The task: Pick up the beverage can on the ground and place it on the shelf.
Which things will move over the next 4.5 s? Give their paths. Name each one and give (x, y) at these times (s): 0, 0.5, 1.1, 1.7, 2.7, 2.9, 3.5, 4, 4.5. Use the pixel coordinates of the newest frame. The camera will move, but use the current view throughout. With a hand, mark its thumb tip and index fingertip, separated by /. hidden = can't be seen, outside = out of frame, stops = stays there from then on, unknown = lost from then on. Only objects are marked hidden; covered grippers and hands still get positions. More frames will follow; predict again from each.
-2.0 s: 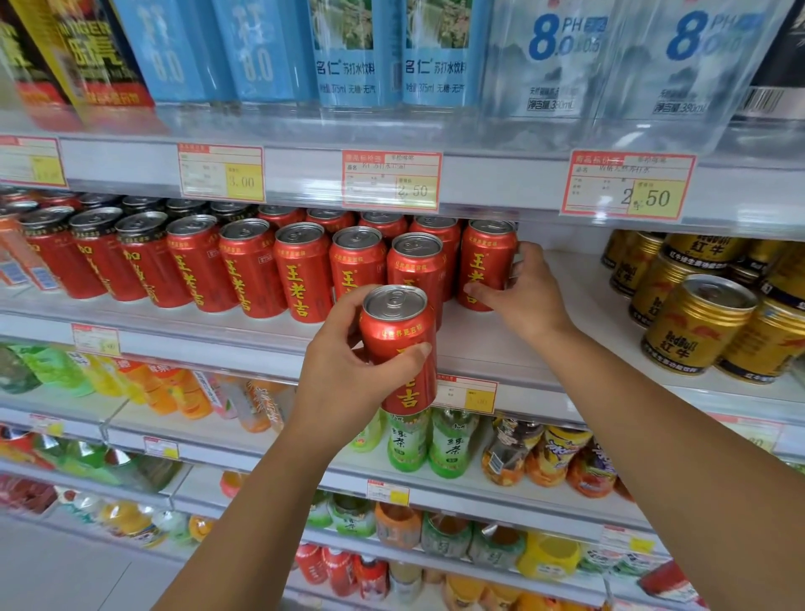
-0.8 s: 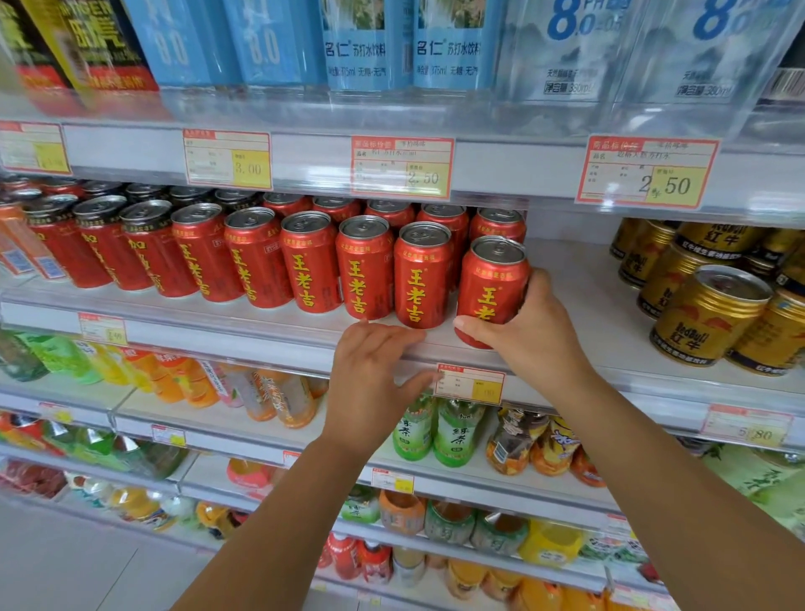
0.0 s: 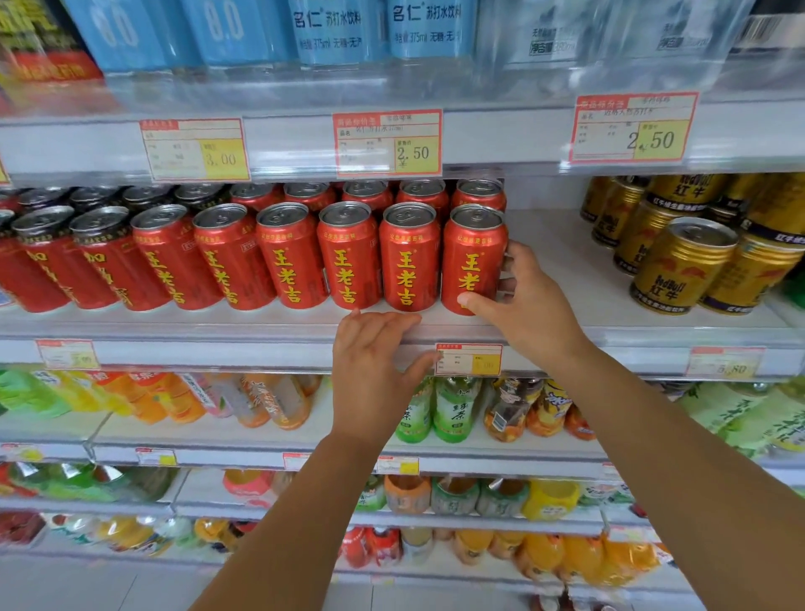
red herbal tea can: hidden outside outside outside outside outside outside (593, 261) (575, 246)
red herbal tea can: hidden outside outside outside outside outside (589, 477) (434, 352) (444, 331)
left hand: (436, 349)/(412, 317) (525, 423)/(523, 383) outside outside outside outside/(760, 600) (651, 510)/(574, 429) (473, 359)/(428, 303) (477, 326)/(435, 280)
right hand: (456, 296)/(492, 241) (727, 406)/(736, 381) outside outside outside outside (742, 479)/(800, 410) (550, 258)/(605, 207) (531, 264)/(564, 223)

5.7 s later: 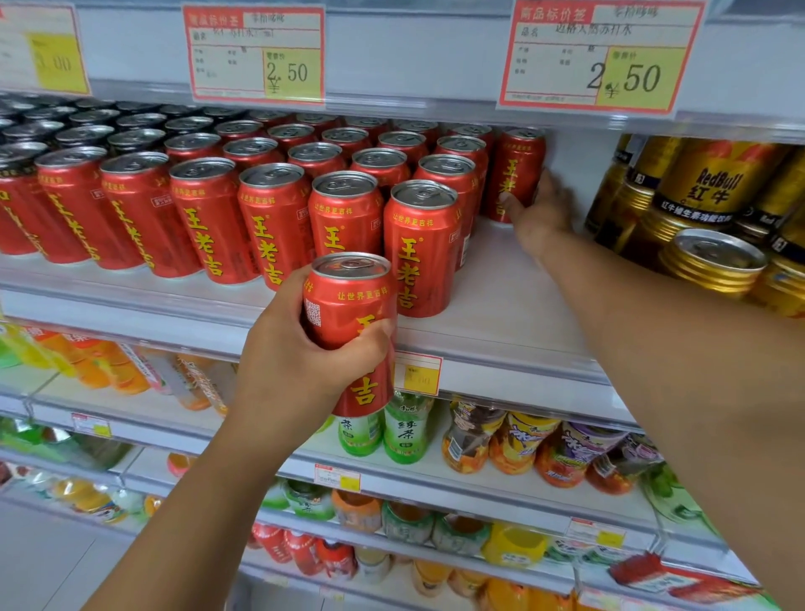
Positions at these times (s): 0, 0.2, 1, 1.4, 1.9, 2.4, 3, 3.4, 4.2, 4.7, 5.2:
red herbal tea can: (514, 174) (514, 156) (514, 156) (514, 156) (514, 156) hidden hidden hidden hidden hidden hidden
red herbal tea can: (352, 333) (358, 336) (524, 252) (527, 227) (523, 208) (513, 193) (512, 186) stops
left hand: (395, 332)/(367, 276) (395, 334)/(372, 276) (478, 295)/(442, 224) (424, 364)/(404, 326) (423, 360)/(401, 327) (425, 360)/(399, 326) (429, 413)/(437, 378) outside outside outside outside
right hand: (505, 191)/(539, 168) (515, 194)/(561, 179) (475, 288)/(529, 222) (488, 246)/(550, 203) (496, 245)/(544, 202) (491, 226)/(529, 187) (667, 388)/(693, 343) outside outside outside outside

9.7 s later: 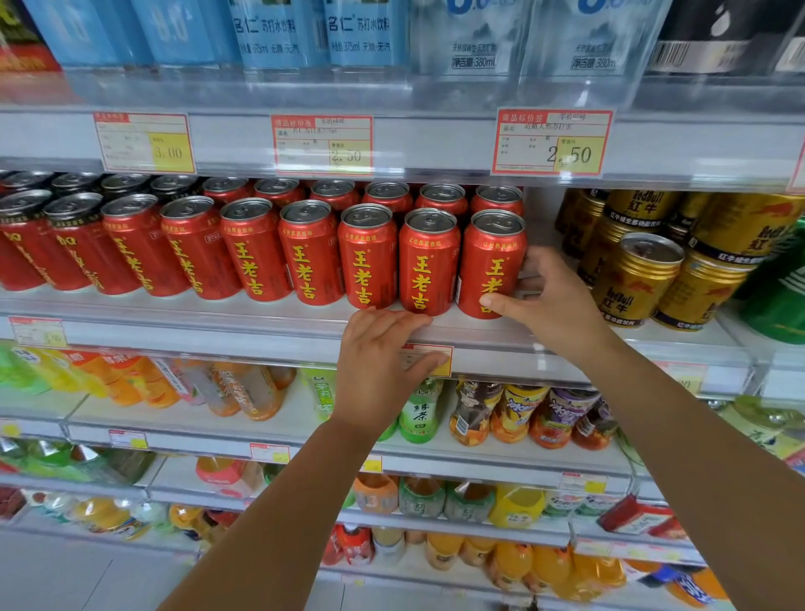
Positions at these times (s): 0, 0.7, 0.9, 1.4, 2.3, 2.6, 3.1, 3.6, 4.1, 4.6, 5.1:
red herbal tea can: outside outside outside outside outside outside outside (664, 476) (595, 316) (561, 276) (556, 259)
red herbal tea can: outside outside outside outside outside outside (585, 569) (537, 456) (485, 358) (441, 312) (431, 309)
left hand: (445, 351)/(425, 318) (555, 525)/(562, 498) outside/(569, 596) outside outside outside (599, 602)/(585, 556) (560, 500)/(541, 433) (524, 397)/(495, 319) (480, 321)/(444, 281) (460, 310)/(435, 276)
right hand: (480, 298)/(508, 253) (694, 555)/(700, 550) outside outside outside outside outside/(698, 609) (612, 486)/(683, 440) (557, 320)/(615, 270) (533, 256)/(586, 229) (534, 280)/(585, 245)

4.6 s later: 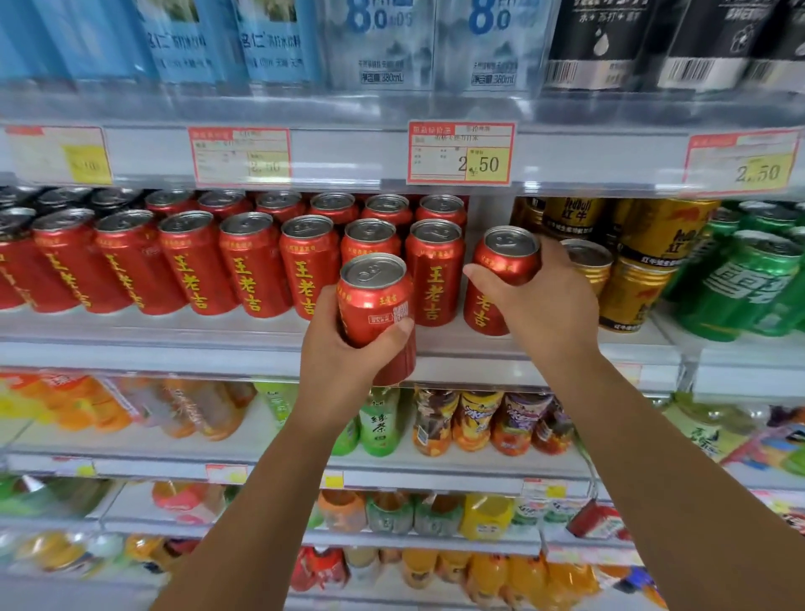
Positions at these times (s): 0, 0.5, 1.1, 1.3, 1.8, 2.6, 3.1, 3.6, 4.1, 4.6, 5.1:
red herbal tea can: (501, 280) (499, 265) (490, 229) (492, 227) (491, 222) (493, 212) (493, 212) (493, 212) hidden hidden hidden
red herbal tea can: (376, 317) (368, 314) (371, 317) (371, 316) (372, 318) (470, 302) (497, 276) (493, 266) (491, 246) (491, 243) (489, 250)
left hand: (412, 325)/(380, 287) (394, 314)/(373, 282) (394, 314)/(375, 281) (392, 312)/(377, 279) (395, 313)/(379, 282) (499, 327)/(463, 279) (418, 361)/(401, 333) (419, 363)/(401, 337) (421, 362)/(401, 337) (420, 361)/(400, 337) (429, 384)/(426, 359)
right hand: (469, 261)/(522, 234) (478, 285)/(526, 250) (479, 245)/(516, 215) (480, 241)/(519, 212) (479, 237)/(515, 219) (445, 350)/(484, 274) (478, 307)/(521, 248) (474, 292)/(517, 263) (486, 269)/(519, 240) (485, 269)/(522, 238) (574, 395)/(575, 362)

